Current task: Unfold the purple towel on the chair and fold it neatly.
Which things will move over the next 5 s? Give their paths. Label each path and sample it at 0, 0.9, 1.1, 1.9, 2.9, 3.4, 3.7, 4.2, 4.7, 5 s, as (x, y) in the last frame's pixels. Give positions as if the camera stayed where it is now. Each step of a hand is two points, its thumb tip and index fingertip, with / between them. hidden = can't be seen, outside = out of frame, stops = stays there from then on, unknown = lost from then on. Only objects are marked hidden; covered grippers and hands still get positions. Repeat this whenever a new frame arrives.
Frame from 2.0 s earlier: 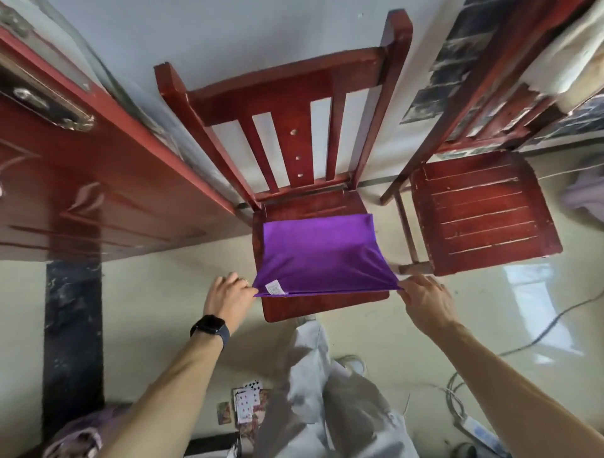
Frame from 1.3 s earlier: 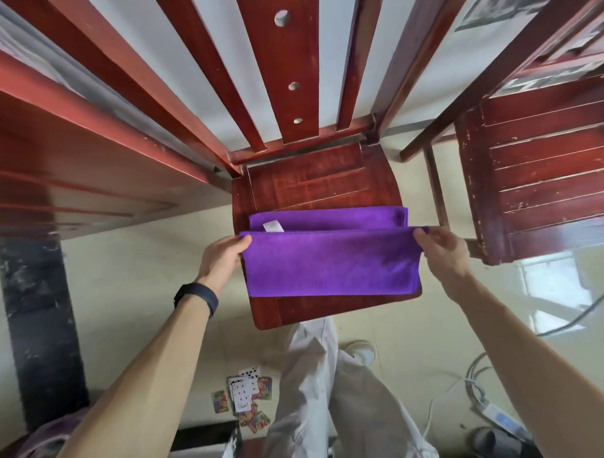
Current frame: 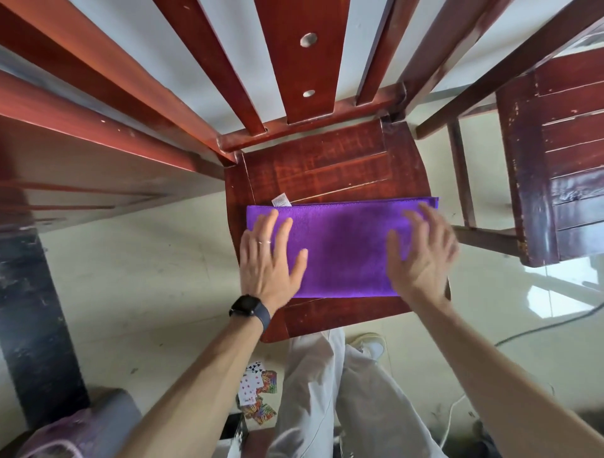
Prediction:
purple towel: (342, 248) (378, 232) (390, 228) (386, 254) (388, 256) (381, 248) stops
left hand: (300, 250)/(283, 220) (369, 194)/(409, 164) (381, 202)/(422, 174) (342, 325)/(324, 322) (354, 218)/(343, 229) (344, 198)/(337, 210) (346, 194)/(338, 206) (361, 251)/(365, 215) (344, 236)/(324, 200) (341, 236)/(330, 231)
right hand: (395, 231)/(409, 211) (396, 310)/(420, 285) (410, 303)/(423, 290) (427, 326)/(437, 327) (443, 239)/(439, 250) (432, 219)/(428, 230) (433, 218)/(431, 225) (389, 248)/(400, 216) (410, 249)/(444, 235) (408, 250)/(423, 248)

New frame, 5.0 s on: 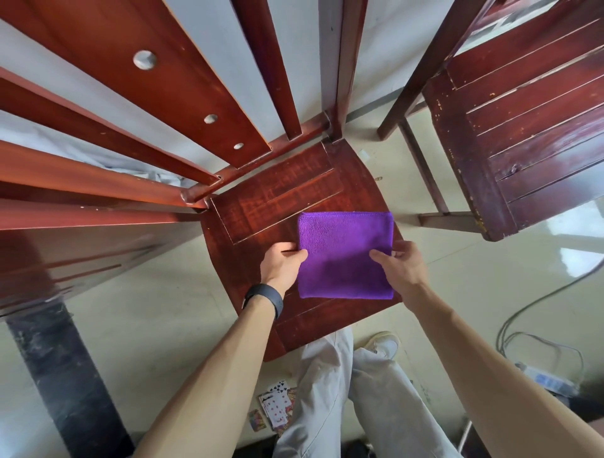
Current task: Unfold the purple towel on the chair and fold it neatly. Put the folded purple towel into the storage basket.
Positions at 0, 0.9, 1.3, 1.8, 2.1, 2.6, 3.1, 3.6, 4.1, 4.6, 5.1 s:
purple towel: (345, 255) outside hidden hidden hidden hidden hidden hidden outside outside outside
left hand: (309, 251)/(301, 248) outside unknown

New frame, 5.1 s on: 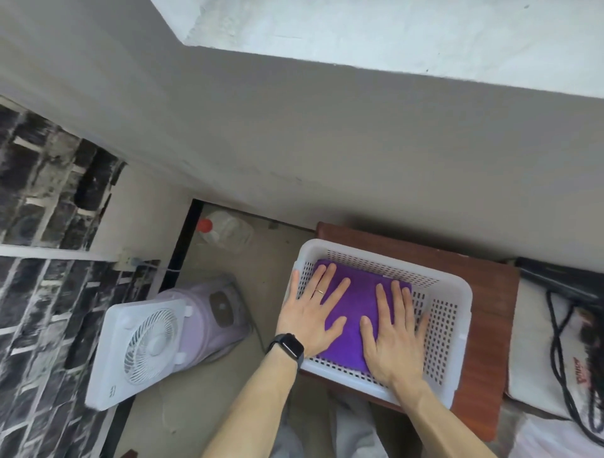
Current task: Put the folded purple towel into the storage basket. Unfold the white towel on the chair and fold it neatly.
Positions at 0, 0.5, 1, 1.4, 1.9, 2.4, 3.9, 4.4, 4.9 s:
left hand: (343, 313)/(341, 277) (299, 339)/(306, 300) outside outside outside outside outside outside outside
right hand: (367, 317)/(383, 288) (368, 336)/(382, 305) outside outside outside outside outside outside outside

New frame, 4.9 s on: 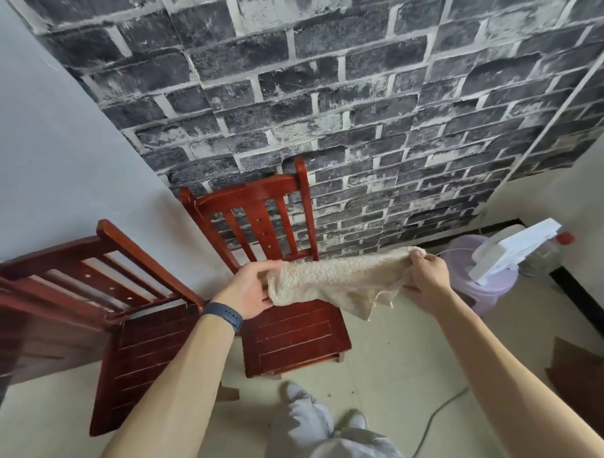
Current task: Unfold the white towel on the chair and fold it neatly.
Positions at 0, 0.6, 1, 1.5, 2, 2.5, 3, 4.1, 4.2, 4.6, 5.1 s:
white towel with orange pattern: (344, 281) (319, 297) (301, 272) (297, 317) (293, 359) (287, 320) (293, 319) (293, 316) (292, 316) (295, 318) (290, 319)
left hand: (284, 264)/(288, 266) (247, 267)/(247, 273) (223, 255)/(223, 258) (228, 327)/(227, 317) (216, 340)/(217, 342) (234, 291)/(234, 297) (255, 347)/(246, 347) (251, 349)/(249, 355) (251, 350)/(249, 355) (255, 357)/(250, 360) (242, 341)/(234, 341)
right hand: (412, 251)/(404, 264) (379, 243)/(379, 249) (371, 235)/(368, 243) (356, 297)/(353, 291) (333, 308)/(333, 309) (315, 269)/(316, 271) (321, 338)/(330, 334) (325, 334)/(330, 336) (326, 333)/(332, 337) (326, 336)/(331, 338) (328, 316)/(333, 314)

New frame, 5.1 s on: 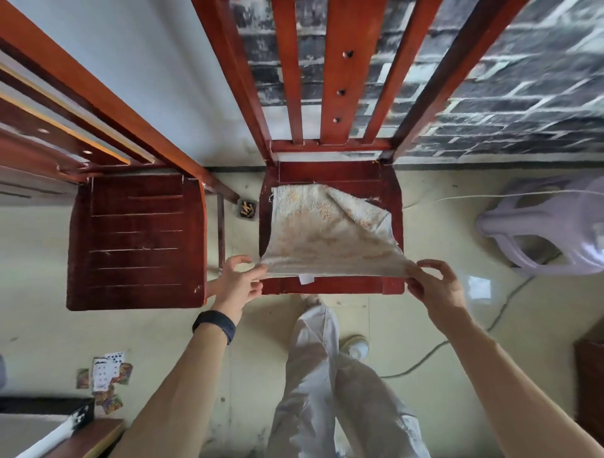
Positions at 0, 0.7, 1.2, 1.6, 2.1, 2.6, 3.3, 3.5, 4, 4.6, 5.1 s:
white towel with orange pattern: (332, 236) (424, 352) (412, 340) (365, 285) (343, 191) (327, 258) (326, 243) (326, 241) (325, 240) (327, 224) (337, 224)
left hand: (266, 268)/(254, 261) (282, 345)/(272, 316) (230, 300)/(235, 276) (216, 234)/(224, 233) (231, 225)/(236, 220) (267, 296)/(264, 293) (272, 216)/(268, 221) (272, 212)/(266, 216) (311, 249)/(302, 226) (318, 212)/(339, 191) (313, 270)/(298, 262)
right hand: (409, 267)/(418, 265) (576, 327)/(578, 311) (596, 338)/(593, 321) (507, 239)/(504, 231) (456, 223)/(452, 219) (394, 303)/(392, 301) (381, 216)/(382, 220) (382, 213)/(383, 219) (323, 247)/(330, 224) (350, 270)/(365, 249) (361, 275)/(373, 272)

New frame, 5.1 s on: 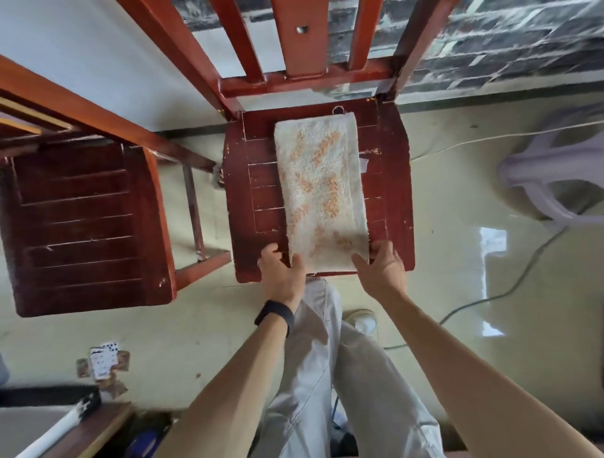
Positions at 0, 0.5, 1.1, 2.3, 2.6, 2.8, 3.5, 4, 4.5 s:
white towel with orange pattern: (322, 194) (320, 215) (318, 230) (320, 208) (321, 207) (322, 208) (324, 210) (368, 235) outside
left hand: (296, 255)/(278, 245) (291, 283)/(281, 282) (284, 275)/(282, 265) (292, 197)/(284, 181) (313, 209)/(311, 177) (315, 209)/(310, 176) (296, 203)/(286, 205) (334, 221)/(335, 208) unknown
right hand: (356, 255)/(373, 251) (352, 272)/(366, 271) (355, 283)/(354, 270) (348, 194)/(364, 187) (326, 208)/(336, 179) (325, 210)/(351, 179) (342, 208)/(362, 200) (405, 243)/(411, 229) unknown

